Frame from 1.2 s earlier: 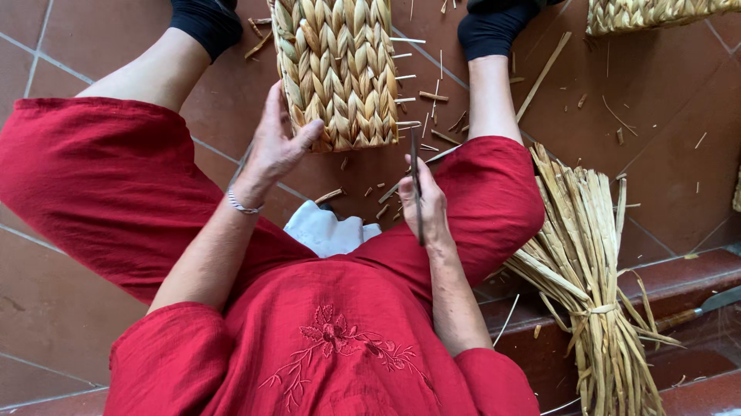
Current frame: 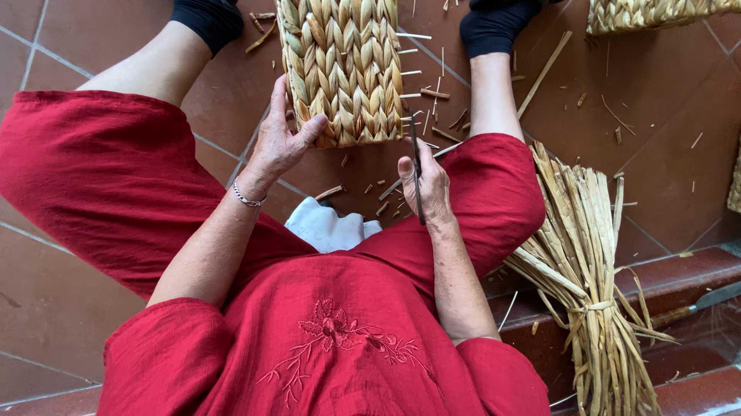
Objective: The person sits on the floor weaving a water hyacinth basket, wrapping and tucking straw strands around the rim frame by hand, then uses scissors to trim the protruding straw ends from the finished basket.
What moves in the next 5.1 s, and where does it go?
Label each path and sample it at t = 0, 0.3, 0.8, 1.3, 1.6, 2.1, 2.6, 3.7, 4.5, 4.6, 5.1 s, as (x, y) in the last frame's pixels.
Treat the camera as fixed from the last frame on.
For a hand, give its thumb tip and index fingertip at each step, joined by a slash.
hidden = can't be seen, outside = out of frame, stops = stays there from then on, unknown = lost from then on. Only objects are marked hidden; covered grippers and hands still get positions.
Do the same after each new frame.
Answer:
metal scissors: (416, 159) (416, 159) (422, 157) (418, 139) (420, 134) (419, 118) (423, 115) (426, 104) (430, 95) (429, 97) (425, 77)
right hand: (390, 138)/(405, 113) (395, 135)/(401, 119) (394, 132)/(420, 105) (393, 110)/(413, 95) (397, 106)/(408, 99) (396, 91)/(406, 76) (401, 80)/(407, 79) (405, 81)/(414, 81) (414, 69)/(409, 72) (415, 66)/(408, 72) (408, 50)/(409, 70)

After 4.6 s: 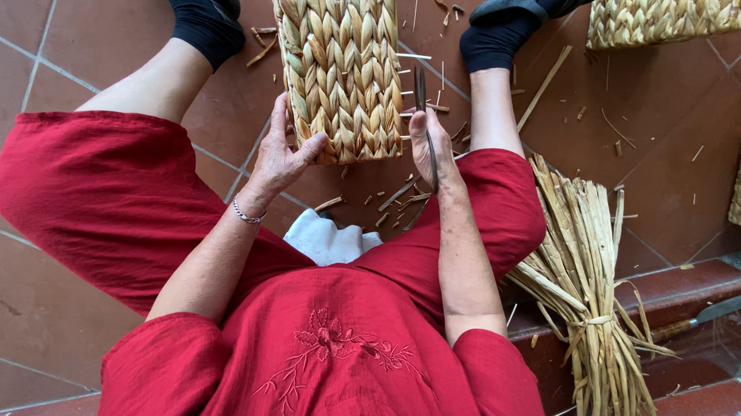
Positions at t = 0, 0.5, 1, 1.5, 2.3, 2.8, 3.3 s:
metal scissors: (425, 122) (421, 102) (416, 101) (428, 60) (428, 33) outside outside
woven water hyacinth basket with protruding ends: (340, 79) (341, 77) (341, 75) (341, 46) (340, 28) (340, 12) (341, 11)
left hand: (333, 130)/(291, 72) (335, 127)/(292, 69) (334, 128)/(292, 69) (336, 119)/(295, 62) (340, 109)/(298, 50) stops
right hand: (410, 95)/(404, 96) (403, 78)/(406, 93) (405, 70)/(405, 95) (411, 27)/(409, 41) outside/(411, 19) outside outside

